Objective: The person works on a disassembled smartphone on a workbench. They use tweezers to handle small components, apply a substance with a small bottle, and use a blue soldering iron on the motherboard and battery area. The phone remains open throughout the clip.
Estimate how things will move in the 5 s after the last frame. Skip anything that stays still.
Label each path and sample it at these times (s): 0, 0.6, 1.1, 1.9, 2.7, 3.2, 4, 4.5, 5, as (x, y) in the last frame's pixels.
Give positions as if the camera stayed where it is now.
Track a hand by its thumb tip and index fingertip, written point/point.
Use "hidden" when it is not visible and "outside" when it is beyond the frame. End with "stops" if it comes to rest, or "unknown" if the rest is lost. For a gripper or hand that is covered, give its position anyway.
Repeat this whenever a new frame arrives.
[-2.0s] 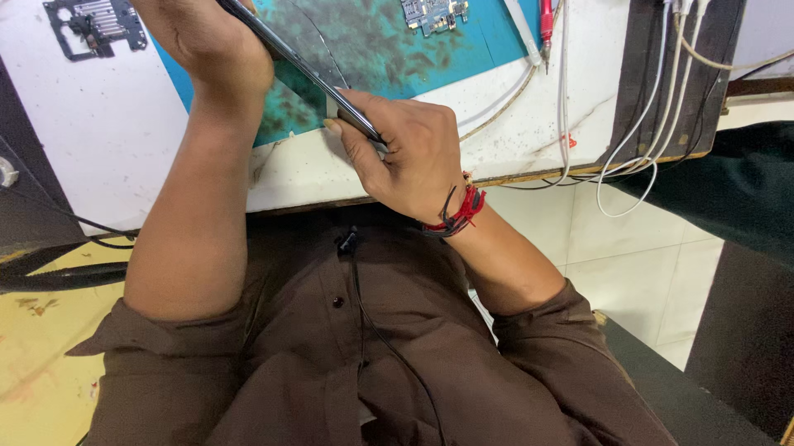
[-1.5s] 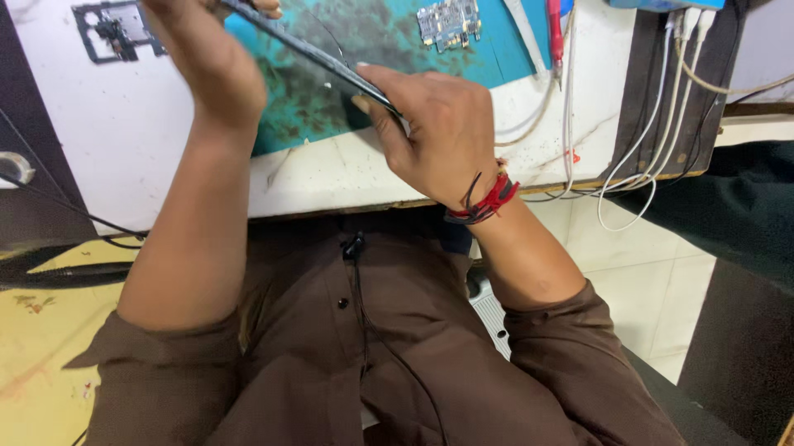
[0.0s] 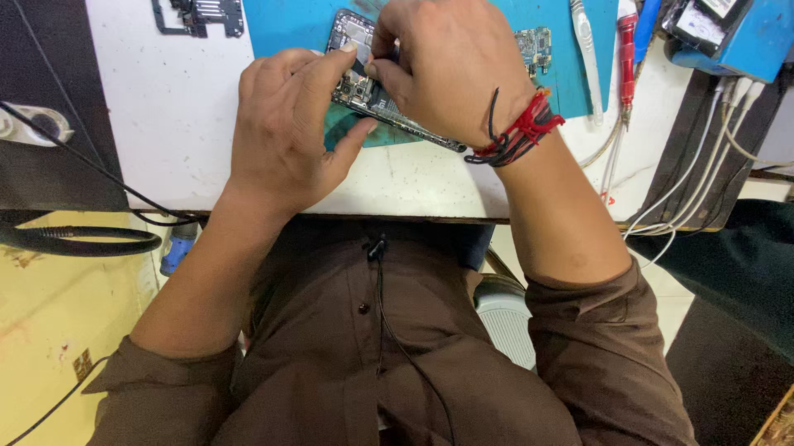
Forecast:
metal tweezers: hidden hidden hidden hidden hidden hidden (539, 48) (596, 54) (625, 87)
left hand: (363, 129)/(345, 58) (364, 123)/(345, 57) (362, 127)/(340, 63) (344, 150)/(326, 113) (346, 152)/(338, 119) (342, 149)/(348, 117) (352, 186)/(313, 206) unknown
right hand: (382, 66)/(386, 50) (373, 61)/(387, 52) (414, 150)/(463, 82) (513, 77)/(547, 48) unknown

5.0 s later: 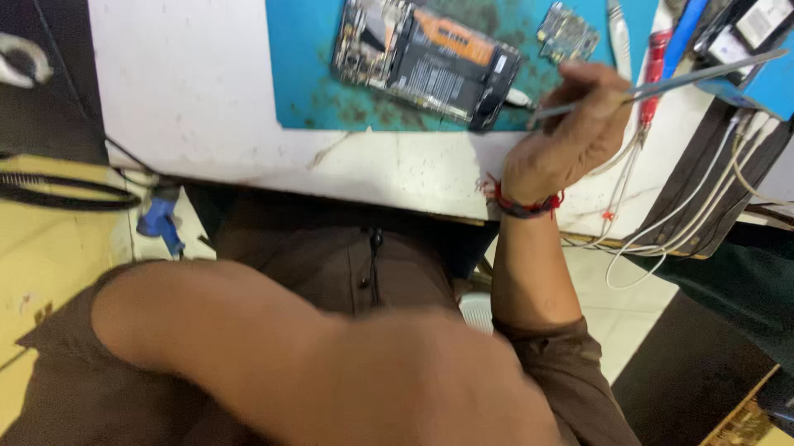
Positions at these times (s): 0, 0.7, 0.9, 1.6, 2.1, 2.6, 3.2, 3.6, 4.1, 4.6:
opened smartphone with exposed battery: (426, 62) (415, 49) (400, 71) (392, 64) (398, 70) stops
metal tweezers: (658, 87) (491, 28) (465, 91) (415, 9) (442, 5) (618, 1) (660, 17) (677, 15) (568, 27) (459, 40)
small white magnifying loupe: (20, 61) (20, 61) (20, 61) (20, 61) (20, 61) (20, 61) (20, 61) (20, 61) (152, 80) (263, 96)
left hand: outside (344, 81)/(304, 18) (331, 56)/(306, 4) (293, 110)/(270, 81) (311, 114)/(288, 89) (368, 116)/(354, 81) (242, 27)/(223, 10) (61, 85)/(93, 112) (24, 109)/(24, 111) (266, 117)/(241, 81)
right hand: (610, 107)/(568, 76) (492, 54)/(500, 45) (469, 112)/(471, 104) (404, 30)/(441, 18) (435, 26)/(451, 12) outside/(543, 20) (622, 19)/(597, 26) outside outside/(595, 16) (413, 80)/(474, 46)

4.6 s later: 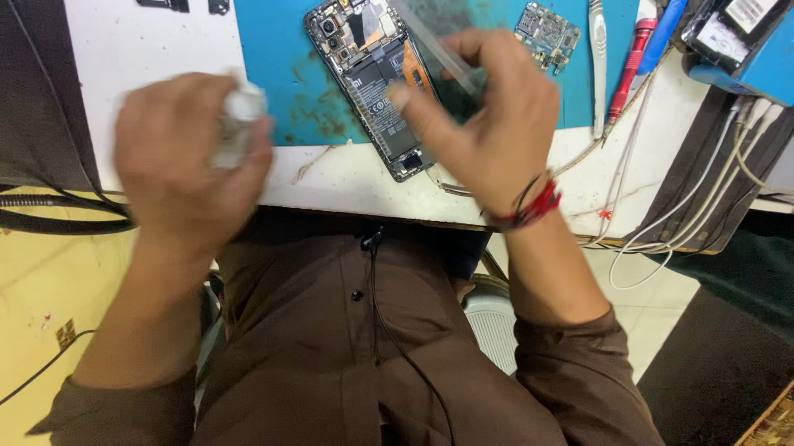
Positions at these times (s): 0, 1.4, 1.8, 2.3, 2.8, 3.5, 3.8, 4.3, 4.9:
opened smartphone with exposed battery: (378, 84) (406, 72) stops
metal tweezers: (437, 52) (481, 103) (458, 92) (465, 103) (462, 103) stops
small white magnifying loupe: (239, 119) (356, 80) (354, 77) stops
left hand: (251, 135)/(224, 102) (362, 106)/(351, 62) (358, 107)/(347, 60) (356, 110)/(347, 68) stops
right hand: (393, 93)/(452, 57) (445, 88)/(468, 69) (431, 84)/(444, 68) (428, 89)/(443, 87) (419, 89)/(435, 90) stops

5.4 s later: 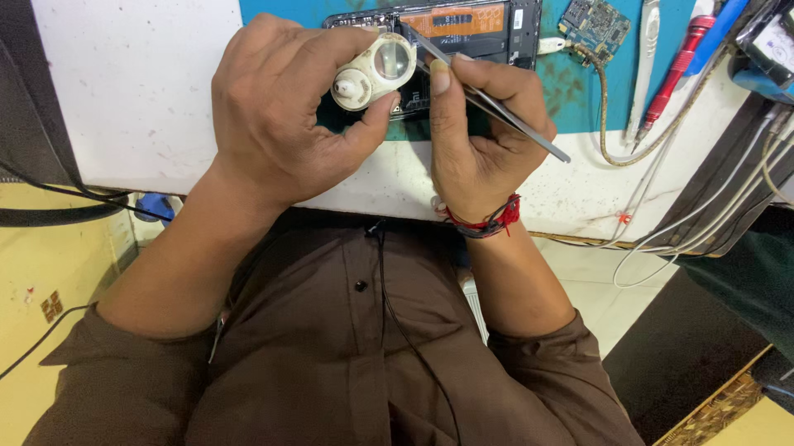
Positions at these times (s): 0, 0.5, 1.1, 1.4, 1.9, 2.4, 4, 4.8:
metal tweezers: (485, 95) (488, 96) (484, 95) (482, 95) (483, 95) (489, 94) (591, 114) (471, 10)
small white magnifying loupe: (375, 71) (376, 71) (374, 70) (374, 70) (375, 69) (377, 68) (371, 69) (346, 25)
left hand: (370, 92)/(367, 52) (370, 94)/(367, 50) (368, 93)/(365, 49) (369, 95)/(363, 51) (371, 92)/(365, 48) (372, 91)/(366, 46) (372, 91)/(361, 55) (342, 60)/(332, 28)
right hand: (442, 76)/(459, 74) (445, 77)/(461, 75) (441, 77)/(459, 68) (438, 78)/(458, 70) (441, 75)/(460, 71) (445, 75)/(463, 74) (564, 90)/(548, 79) (408, 16)/(444, 1)

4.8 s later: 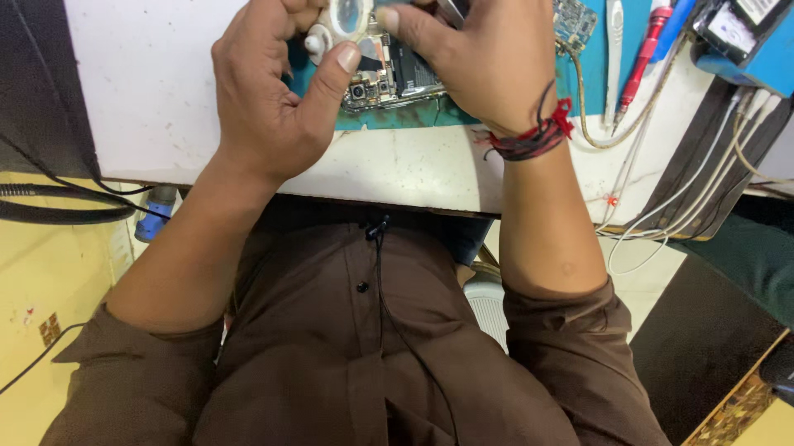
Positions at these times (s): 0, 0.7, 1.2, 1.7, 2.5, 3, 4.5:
opened smartphone with exposed battery: (419, 52) (419, 52) (419, 52) (415, 47) (409, 49) stops
metal tweezers: (452, 10) (442, 10) (424, 10) outside hidden hidden hidden
left hand: (336, 56)/(327, 29) (344, 54)/(332, 29) (337, 50)/(318, 19) (299, 27)/outside (363, 109)/(340, 40) (364, 113)/(339, 45) (368, 109)/(353, 38)
right hand: (395, 18)/(427, 3) (391, 25)/(417, 10) (378, 27)/outside (382, 24)/(412, 10) (382, 23)/(398, 6) (379, 25)/(397, 9) (382, 27)/(394, 13)

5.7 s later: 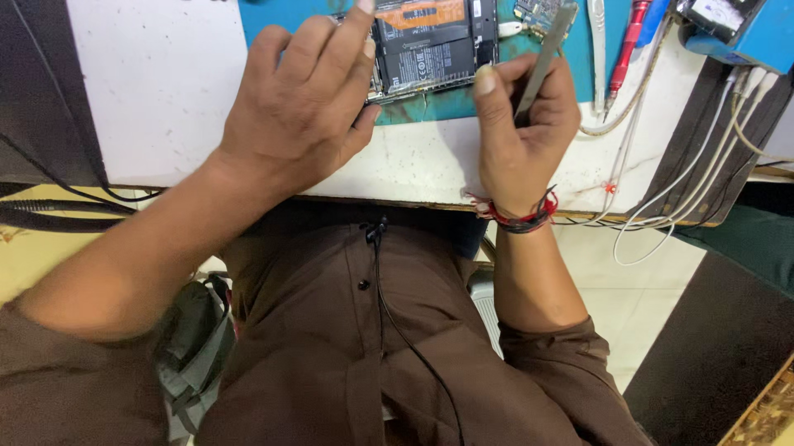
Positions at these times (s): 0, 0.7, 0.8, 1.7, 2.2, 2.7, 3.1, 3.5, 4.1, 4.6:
opened smartphone with exposed battery: (407, 47) (422, 52) (424, 50) (422, 52) (419, 50) (412, 42) (424, 47) (421, 47) (422, 52) (424, 59)
metal tweezers: (543, 62) (454, 129) (463, 128) (435, 91) (450, 77) hidden hidden hidden hidden hidden
left hand: (361, 109)/(352, 60) (370, 108)/(359, 64) (371, 111)/(362, 62) (373, 108)/(364, 55) (371, 108)/(361, 53) (367, 101)/(363, 53) (364, 105)/(362, 59) (363, 105)/(364, 62) (373, 119)/(338, 12) (366, 116)/(356, 29)
right hand: (483, 74)/(498, 89) (427, 126)/(443, 122) (446, 115)/(459, 100) (406, 111)/(477, 40) (426, 91)/(483, 49) (464, 10)/(482, 3) (442, 97)/(458, 88) (441, 94)/(453, 84) (452, 91)/(464, 87) (445, 94)/(456, 84)

